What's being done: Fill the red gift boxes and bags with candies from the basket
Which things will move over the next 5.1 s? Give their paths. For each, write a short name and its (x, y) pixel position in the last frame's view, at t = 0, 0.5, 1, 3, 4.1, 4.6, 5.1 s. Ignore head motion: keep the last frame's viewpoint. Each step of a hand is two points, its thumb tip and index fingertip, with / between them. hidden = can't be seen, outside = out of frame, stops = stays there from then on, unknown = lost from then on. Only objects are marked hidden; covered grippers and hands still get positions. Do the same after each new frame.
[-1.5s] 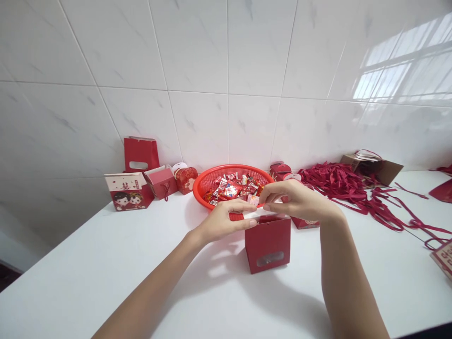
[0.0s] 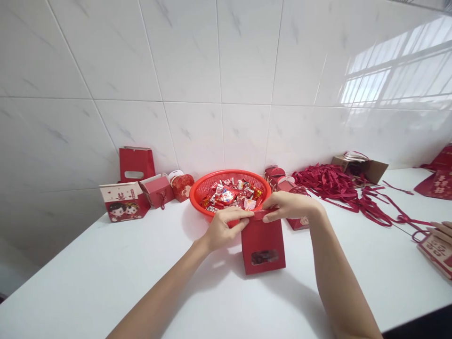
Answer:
red gift box with clear window: (263, 245) (282, 186) (311, 186) stops
gift box with cartoon couple: (125, 202) (125, 202) (125, 202) (137, 205) (217, 255) stops
left hand: (248, 219)/(255, 216) (247, 218)/(249, 206) (246, 220)/(250, 224) (126, 178)/(128, 184) (229, 213)/(221, 223) (229, 223)/(237, 209) unknown
right hand: (261, 220)/(276, 222) (295, 167)/(294, 169) (316, 175)/(318, 176) outside (225, 269)/(220, 245) (247, 232)/(236, 225) (252, 213)/(248, 210)

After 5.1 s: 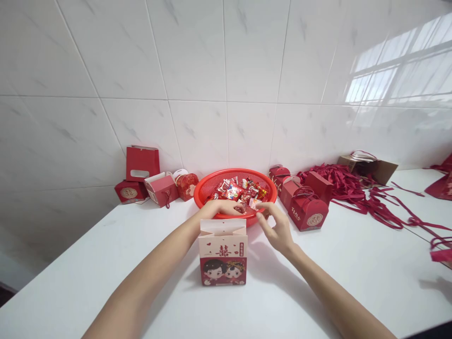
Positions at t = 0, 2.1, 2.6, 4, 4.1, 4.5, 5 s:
right hand: (258, 213)/(254, 210) (245, 202)/(247, 191) (251, 187)/(256, 188) (245, 192)/(244, 186) (243, 193)/(243, 187) (245, 190)/(250, 189) (250, 182)/(256, 185)

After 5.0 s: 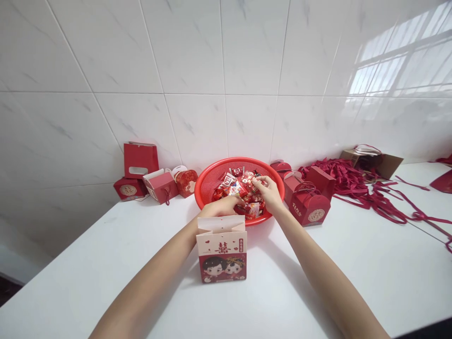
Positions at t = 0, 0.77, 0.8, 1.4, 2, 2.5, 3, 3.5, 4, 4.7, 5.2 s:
left hand: (237, 217)/(248, 211) (234, 194)/(240, 186) (235, 194)/(240, 186) (231, 189)/(237, 182) (243, 218)/(249, 216) (242, 213)/(240, 217) (241, 189)/(239, 196) (242, 185)/(244, 188) (233, 219)/(236, 216) (239, 185)/(238, 182) (240, 180)/(236, 183)
right hand: (250, 178)/(256, 180) (254, 183)/(258, 177) (254, 182)/(257, 176) (252, 183)/(261, 180) (254, 183)/(256, 178) (254, 183)/(257, 179) (253, 181)/(257, 177) (256, 178)/(261, 174) (260, 177)/(264, 173) stops

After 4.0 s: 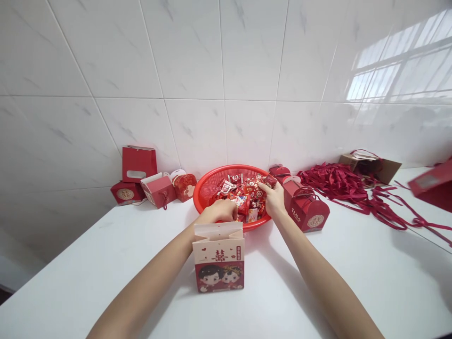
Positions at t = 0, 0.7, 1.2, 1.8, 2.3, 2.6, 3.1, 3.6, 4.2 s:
gift box with cartoon couple: (219, 258) (219, 258) (219, 258) (219, 258) (221, 260) (221, 260) (222, 260) (227, 260) (228, 259)
handful of red wrapped candies: (261, 191) (256, 187) (255, 188) (235, 199) (252, 207) (249, 213) (242, 215) (229, 218) (225, 234)
left hand: (231, 225)/(234, 222) (237, 190)/(237, 187) (238, 186)/(234, 188) (210, 189)/(215, 199) (200, 229)/(195, 239) (214, 232)/(228, 234) (215, 244)/(229, 229) (215, 248)/(225, 237) (216, 249)/(226, 233)
right hand: (258, 182)/(263, 178) (258, 180)/(263, 175) (257, 181)/(262, 178) (235, 194)/(241, 184) (248, 211)/(249, 199) (245, 219)/(242, 207) (239, 221)/(233, 211) (224, 219)/(222, 213) (228, 228)/(216, 236)

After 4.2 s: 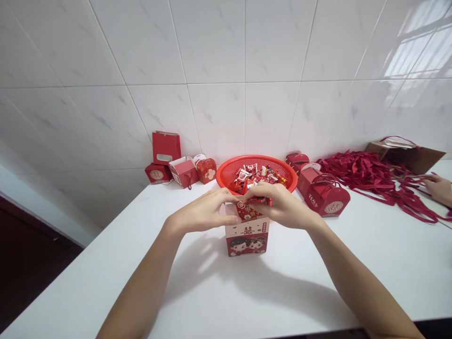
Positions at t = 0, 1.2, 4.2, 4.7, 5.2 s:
gift box with cartoon couple: (247, 232) (247, 231) hidden (345, 172) (345, 172)
left hand: (243, 219)/(249, 208) (244, 220)/(250, 205) (222, 164)/(228, 162) unknown

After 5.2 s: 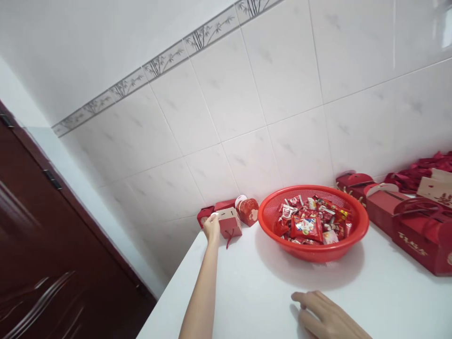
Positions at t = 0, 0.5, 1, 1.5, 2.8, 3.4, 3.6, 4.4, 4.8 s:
red gift box with ribbon handles and white lining: (228, 223) (245, 233) (307, 292) (312, 302) (331, 304) stops
small bunch of wrapped candies: hidden hidden hidden hidden hidden hidden hidden (318, 202) (310, 210)
left hand: (217, 216)/(219, 215) (237, 218)/(236, 211) (293, 277)/(297, 242) (288, 298)/(296, 250) unknown

